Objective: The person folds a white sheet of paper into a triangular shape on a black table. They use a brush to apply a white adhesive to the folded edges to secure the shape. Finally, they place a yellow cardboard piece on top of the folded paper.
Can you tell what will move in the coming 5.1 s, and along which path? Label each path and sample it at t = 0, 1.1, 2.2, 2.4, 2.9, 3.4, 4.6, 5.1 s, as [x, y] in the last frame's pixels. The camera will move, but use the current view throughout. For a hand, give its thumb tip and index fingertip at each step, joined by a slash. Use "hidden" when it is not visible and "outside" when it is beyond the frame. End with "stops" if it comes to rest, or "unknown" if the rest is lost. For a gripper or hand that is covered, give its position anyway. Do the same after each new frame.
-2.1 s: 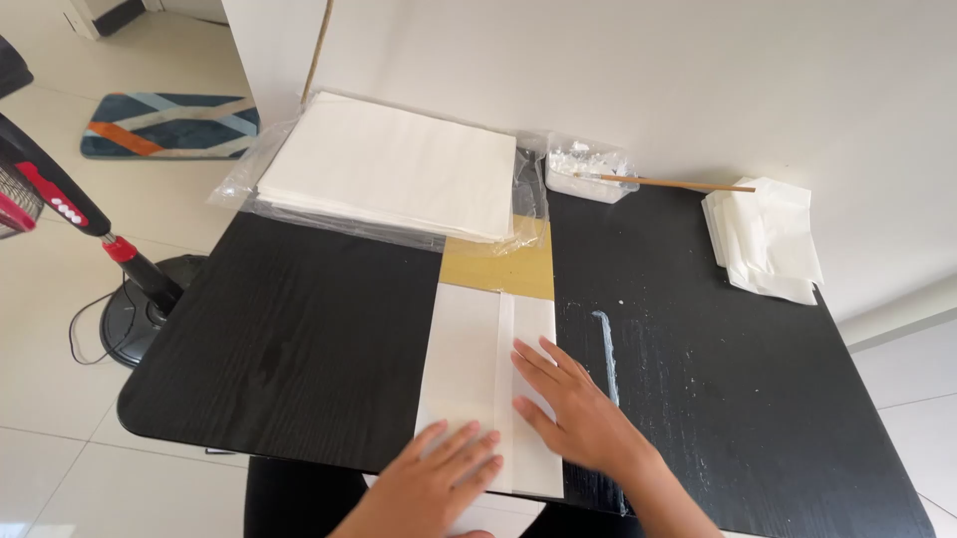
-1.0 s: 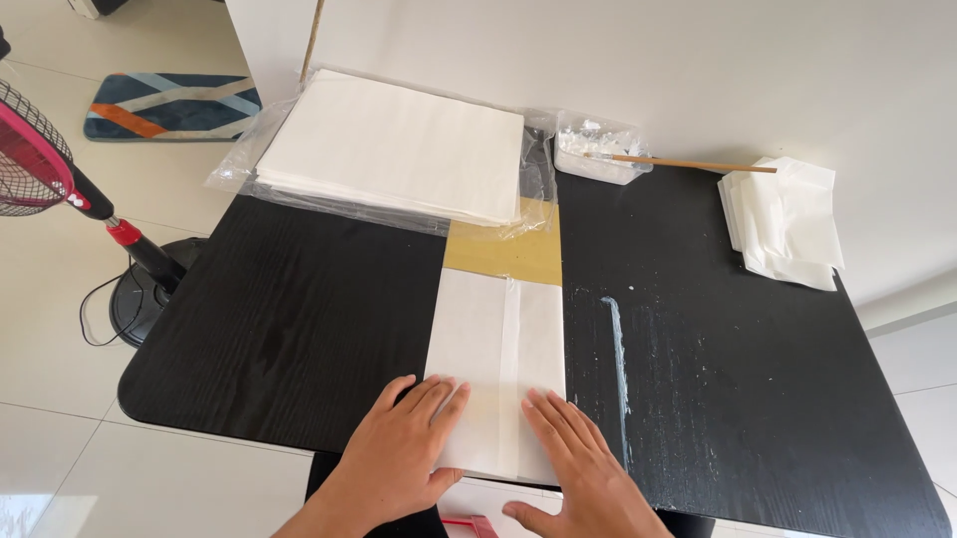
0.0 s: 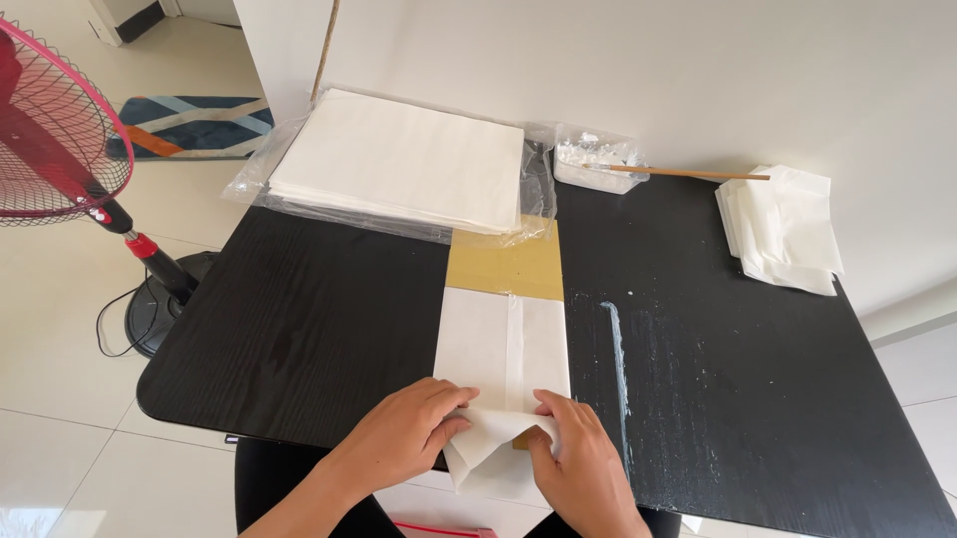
left hand: [466, 425]/[475, 396] [527, 383]/[516, 365] [528, 369]/[514, 377] [531, 370]/[502, 395] [522, 371]/[513, 366] [478, 387]/[476, 360] [491, 368]/[494, 367] [507, 369]/[504, 362]
right hand: [538, 432]/[537, 396] [538, 403]/[530, 378] [534, 420]/[537, 376] [543, 407]/[541, 373] [547, 398]/[536, 375] [544, 387]/[535, 372] [510, 375]/[522, 338] [524, 362]/[520, 356]

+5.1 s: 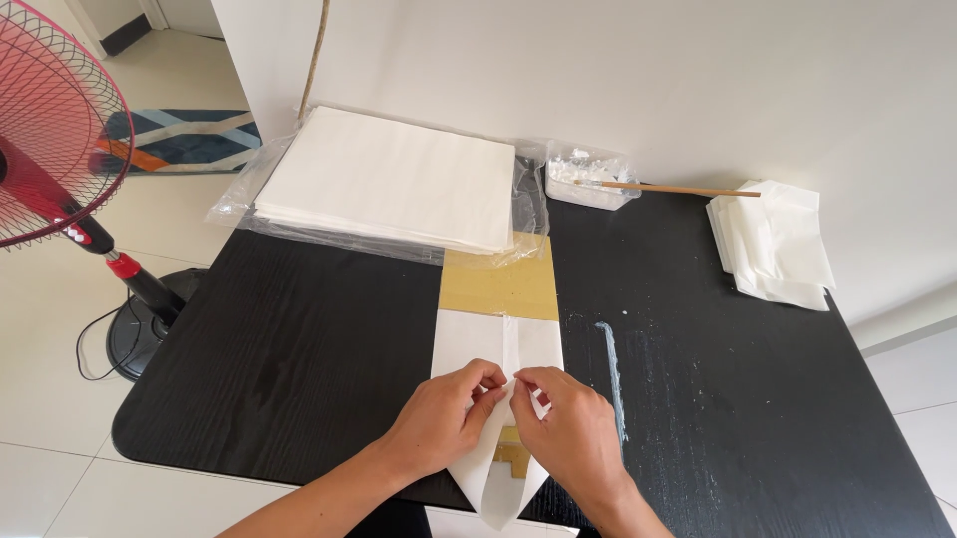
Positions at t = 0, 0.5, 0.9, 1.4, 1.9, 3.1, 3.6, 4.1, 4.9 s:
left hand: [503, 396]/[499, 388] [496, 410]/[495, 401] [483, 447]/[501, 398] [488, 451]/[501, 394] [487, 455]/[500, 393] [476, 448]/[478, 391] [469, 472]/[467, 400] [470, 479]/[493, 370] [486, 502]/[489, 357]
right hand: [520, 387]/[516, 381] [521, 374]/[523, 372] [531, 372]/[532, 358] [532, 438]/[525, 396] [527, 437]/[516, 395] [519, 430]/[513, 387] [536, 477]/[531, 409] [493, 508]/[504, 372] [488, 506]/[504, 359]

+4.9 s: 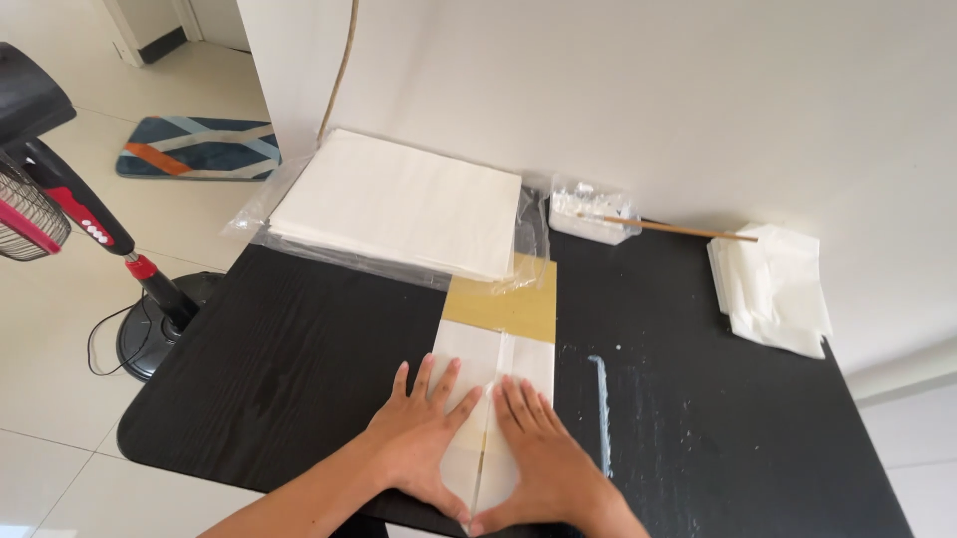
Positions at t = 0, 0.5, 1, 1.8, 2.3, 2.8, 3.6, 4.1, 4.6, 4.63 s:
left hand: [466, 530]/[481, 384] [457, 517]/[487, 381] [464, 525]/[485, 380] outside/[475, 392] [463, 414]/[464, 396] [465, 415]/[467, 424] outside/[480, 460] outside/[490, 491] [451, 526]/[452, 505] [455, 524]/[453, 503]
right hand: [470, 533]/[496, 387] [478, 494]/[496, 391] outside/[490, 389] outside/[488, 386] [507, 414]/[513, 388] [508, 429]/[499, 430] outside/[484, 465] outside/[487, 493] [499, 532]/[488, 519] [498, 530]/[489, 518]

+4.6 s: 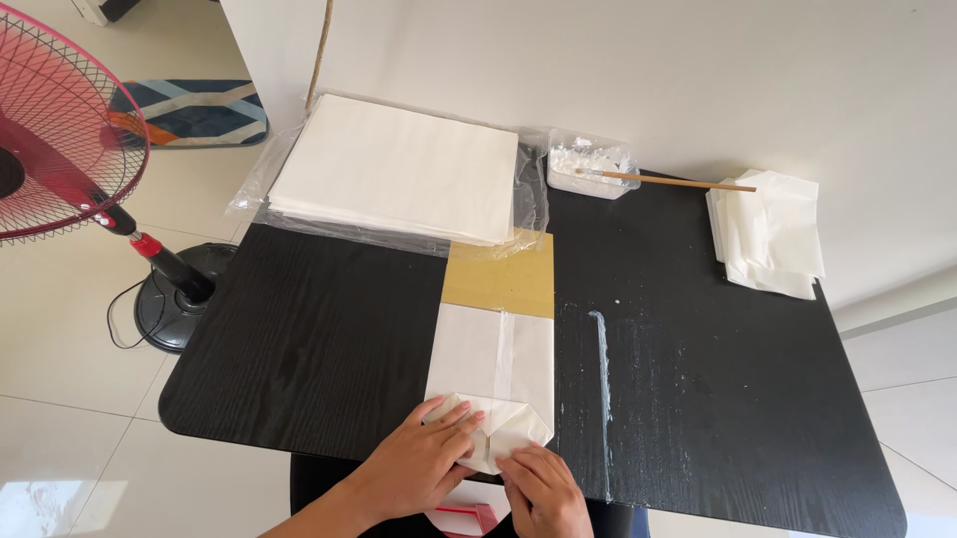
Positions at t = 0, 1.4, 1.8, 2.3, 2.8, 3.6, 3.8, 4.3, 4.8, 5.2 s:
folded white paper sheet: [492, 387] [495, 376] [495, 383] [496, 383] [497, 385] [499, 374] [500, 371] [499, 361] [497, 351] [502, 364]
wooden-handled glue brush: [667, 179] [667, 179] [667, 179] [667, 179] [667, 179] [667, 179] [667, 179] [674, 170] [698, 161] [689, 217]
left hand: [469, 470]/[467, 452] [494, 433]/[485, 410] [467, 480]/[474, 450] [465, 464]/[474, 426] [477, 443]/[470, 402] [501, 403]/[462, 351] [496, 400]/[467, 356] unknown
right hand: [508, 472]/[499, 463] [484, 463]/[507, 424] [520, 473]/[514, 464] [522, 473]/[519, 466] [517, 453]/[519, 442] [548, 356]/[567, 342] [649, 241]/[654, 249] [670, 161]/[662, 166] [700, 149]/[683, 159] [711, 202]/[686, 216]

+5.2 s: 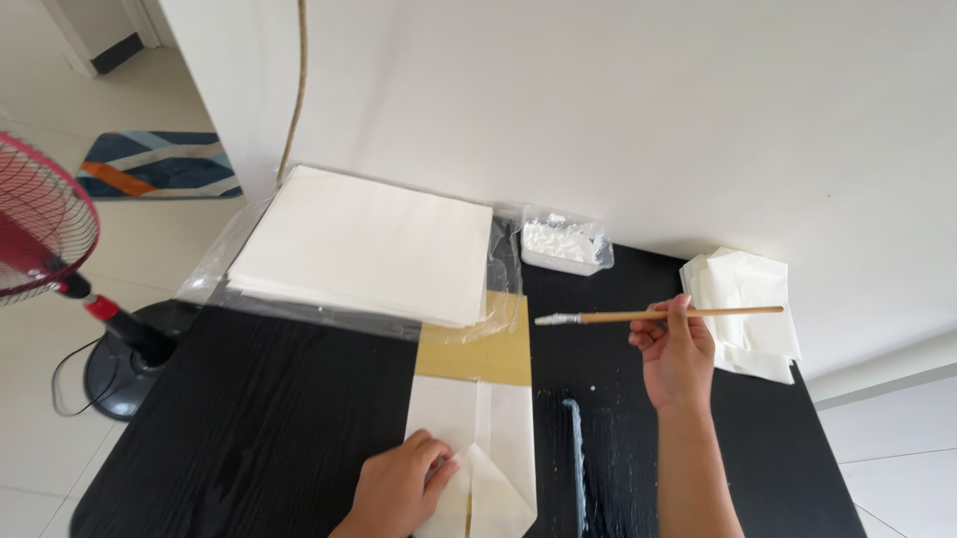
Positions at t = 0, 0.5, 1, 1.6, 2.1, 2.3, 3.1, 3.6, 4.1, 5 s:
wooden-handled glue brush: [661, 314] [637, 482] [610, 491] [597, 475] [594, 454] [587, 444] [607, 444] [599, 451] [593, 448] [637, 485]
right hand: [683, 297]/[658, 310] [608, 466]/[600, 464] [556, 489]/[554, 484] [545, 472]/[545, 466] [545, 462]/[552, 459] [538, 453]/[544, 448] [556, 440]/[561, 440] [552, 448]/[556, 448] [548, 452]/[552, 452] [588, 467]/[591, 475]

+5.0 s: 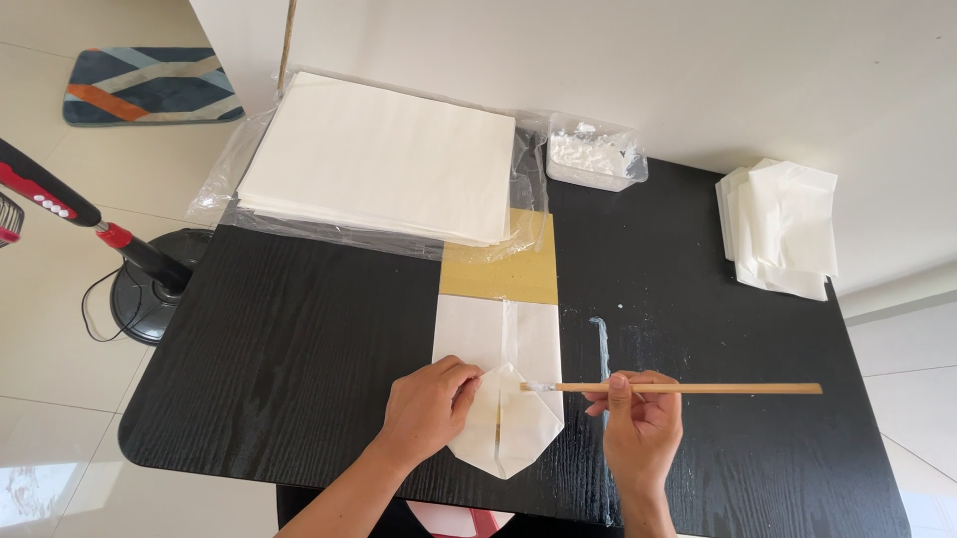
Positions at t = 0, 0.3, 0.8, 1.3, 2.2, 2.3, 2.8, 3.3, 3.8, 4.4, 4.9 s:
wooden-handled glue brush: [671, 389] [645, 390] [668, 396] [684, 400] [685, 394] [663, 397] [642, 399] [642, 448] [545, 444] [546, 448] [551, 452]
left hand: [475, 379]/[479, 378] [475, 379]/[480, 377] [475, 379]/[479, 376] [473, 378]/[478, 378] [473, 379]/[477, 378] [473, 378]/[478, 374] [472, 379]/[475, 363] [472, 381]/[471, 365] [472, 384]/[469, 363] stops
right hand: [620, 374]/[622, 381] [594, 379]/[600, 386] [613, 384]/[617, 389] [624, 383]/[633, 392] [618, 377]/[629, 384] [602, 380]/[611, 387] [590, 381]/[602, 387] [575, 406]/[584, 404] [518, 421]/[531, 419] [521, 430]/[533, 427] [523, 428]/[534, 428]

